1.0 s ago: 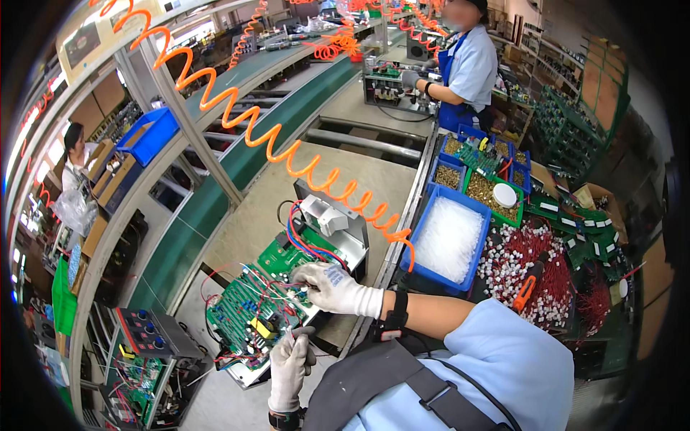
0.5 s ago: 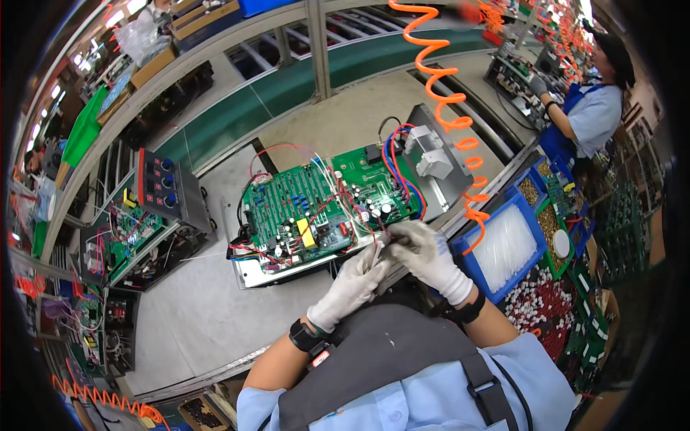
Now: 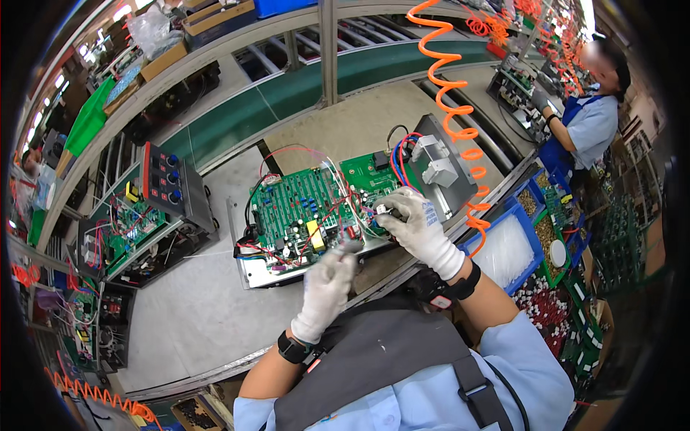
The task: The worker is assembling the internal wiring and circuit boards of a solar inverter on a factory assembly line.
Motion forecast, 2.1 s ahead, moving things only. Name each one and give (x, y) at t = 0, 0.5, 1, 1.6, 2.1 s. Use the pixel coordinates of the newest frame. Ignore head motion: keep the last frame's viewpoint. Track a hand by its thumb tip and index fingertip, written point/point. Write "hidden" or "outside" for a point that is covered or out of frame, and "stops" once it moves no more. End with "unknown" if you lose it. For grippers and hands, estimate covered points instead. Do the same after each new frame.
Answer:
thin red and black wire with white connectors: (350, 230) (361, 222) (366, 196) (391, 241) (377, 219)
left hand: (355, 257)/(361, 246) (368, 241)/(366, 224) (359, 240)/(351, 221) (357, 255)/(361, 241) (359, 257)/(357, 242)
right hand: (380, 223)/(378, 204) (376, 227)/(376, 207) (386, 226)/(381, 209) (375, 238)/(360, 225) (412, 202)/(403, 192)

